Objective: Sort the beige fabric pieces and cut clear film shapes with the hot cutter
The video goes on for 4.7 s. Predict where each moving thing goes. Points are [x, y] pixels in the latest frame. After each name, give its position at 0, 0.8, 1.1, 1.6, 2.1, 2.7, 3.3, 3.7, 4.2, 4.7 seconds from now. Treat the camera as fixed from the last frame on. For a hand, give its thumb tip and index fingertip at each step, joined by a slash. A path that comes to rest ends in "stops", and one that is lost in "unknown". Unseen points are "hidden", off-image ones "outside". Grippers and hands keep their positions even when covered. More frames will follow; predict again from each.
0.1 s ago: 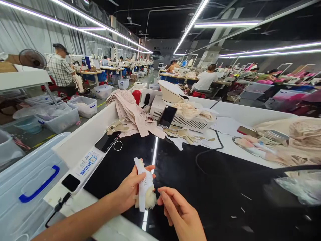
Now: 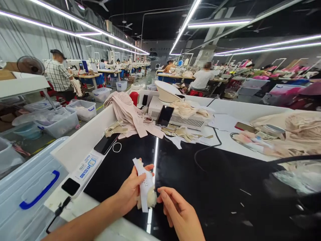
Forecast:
white paper template: [143, 183] [148, 181] [148, 182] [142, 179] [148, 182] [156, 189] [157, 176] [156, 171] [152, 158] [155, 161]
stack of cream fabric pieces: [151, 197] [149, 200] [149, 201] [148, 193] [150, 203] [148, 205] [140, 189] [142, 187] [133, 185] [135, 190]
left hand: [146, 172]/[140, 159] [145, 171]/[142, 160] [145, 171]/[142, 160] [149, 171]/[158, 166] [151, 175]/[155, 169] [149, 175]/[155, 176] [155, 175]/[149, 165] [155, 170]/[148, 164] [138, 160]/[148, 162] [141, 162]/[150, 168]
right hand: [160, 189]/[156, 192] [158, 183]/[154, 183] [159, 184]/[154, 182] [168, 186]/[162, 183] [169, 193]/[159, 185] [170, 186]/[160, 181] [160, 168]/[160, 172] [161, 159]/[160, 166] [157, 151]/[156, 145] [139, 186]/[135, 179]

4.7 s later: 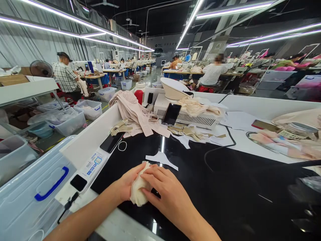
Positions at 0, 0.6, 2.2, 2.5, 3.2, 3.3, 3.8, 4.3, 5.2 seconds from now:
stack of cream fabric pieces: [140, 189] [146, 195] [165, 226] [175, 237] outside outside outside outside outside
pale pink and white fabric bundle: hidden hidden [149, 201] [151, 206] outside outside outside outside outside
left hand: [147, 162]/[156, 168] [157, 171]/[162, 186] [171, 198]/[171, 186] [175, 201]/[174, 190] outside outside outside outside outside
right hand: [145, 186]/[140, 178] [154, 186]/[144, 184] [172, 212]/[160, 214] [195, 232]/[178, 226] outside outside outside outside outside

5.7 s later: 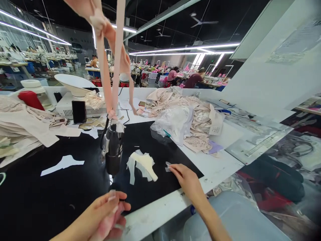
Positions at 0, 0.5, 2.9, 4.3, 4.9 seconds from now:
pale pink and white fabric bundle: [111, 214] [107, 219] outside [100, 225] [95, 210]
clear film piece: [170, 167] outside outside hidden hidden
white rubber band: hidden hidden hidden [106, 222] [94, 207]
left hand: [121, 190]/[125, 195] [111, 218]/[121, 186] outside [101, 234]/[110, 218] [96, 211]/[97, 206]
right hand: [172, 165]/[169, 170] outside outside [110, 221]/[107, 212] [95, 208]/[97, 200]

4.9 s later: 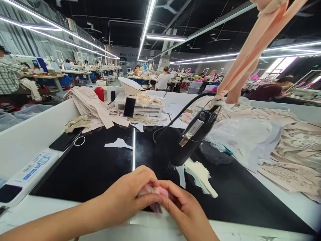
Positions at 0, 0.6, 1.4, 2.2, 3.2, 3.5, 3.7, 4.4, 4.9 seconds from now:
pale pink and white fabric bundle: [154, 194] [144, 172] [138, 166] [137, 168] [138, 168] [139, 169] [143, 173] [139, 169] [135, 164]
white rubber band: [152, 191] [146, 173] [140, 166] hidden hidden hidden hidden hidden [140, 169]
left hand: [159, 195]/[157, 191] [144, 178]/[143, 174] [142, 169]/[137, 167] [137, 172]/[137, 179] [135, 172]/[141, 177] [135, 172]/[135, 180] [140, 174]/[138, 177] [132, 168]/[133, 168] [139, 162]/[138, 163]
right hand: [155, 192]/[151, 187] [154, 180]/[151, 174] [149, 172]/[145, 169] [145, 169]/[141, 168] [143, 170]/[139, 173] [148, 167]/[147, 172] [152, 168]/[152, 173] [145, 174]/[145, 175] [145, 164]/[145, 173]

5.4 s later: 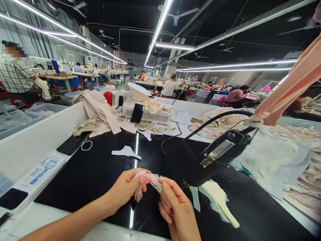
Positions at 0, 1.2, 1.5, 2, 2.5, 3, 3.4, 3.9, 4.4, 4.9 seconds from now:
pale pink and white fabric bundle: [147, 180] [145, 178] [144, 177] [146, 179] [148, 180] [148, 178] [150, 183] [151, 186] [122, 175] [118, 178]
white rubber band: [155, 186] [153, 183] [150, 182] [156, 184] [161, 185] [166, 186] [171, 192] hidden hidden hidden
left hand: [150, 174]/[153, 176] [148, 177]/[142, 173] [145, 176]/[142, 179] [144, 182]/[144, 184] [146, 185]/[143, 191] [147, 174]/[140, 175] [144, 178]/[140, 177] [145, 186]/[140, 179] [124, 173]/[118, 172] [118, 178]/[115, 180]
right hand: [162, 180]/[157, 185] [160, 179]/[157, 183] [156, 187]/[153, 182] [153, 183]/[149, 178] [155, 183]/[153, 184] [168, 190]/[168, 195] [177, 197]/[176, 198] unknown

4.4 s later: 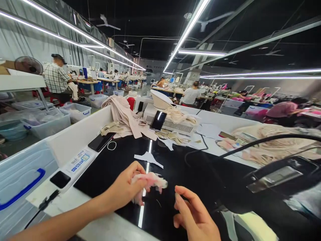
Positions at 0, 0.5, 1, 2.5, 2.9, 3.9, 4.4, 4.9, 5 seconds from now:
pale pink and white fabric bundle: [150, 181] [144, 184] [138, 182] [137, 187] [160, 210] [165, 211] outside outside outside
dark pink fabric scrap: hidden hidden hidden [149, 198] [177, 220] outside hidden hidden hidden
left hand: [152, 180]/[145, 178] [146, 183]/[142, 185] [138, 181]/[136, 185] [134, 185]/[134, 182] [171, 210]/[161, 206] [169, 201]/[161, 208] outside outside outside

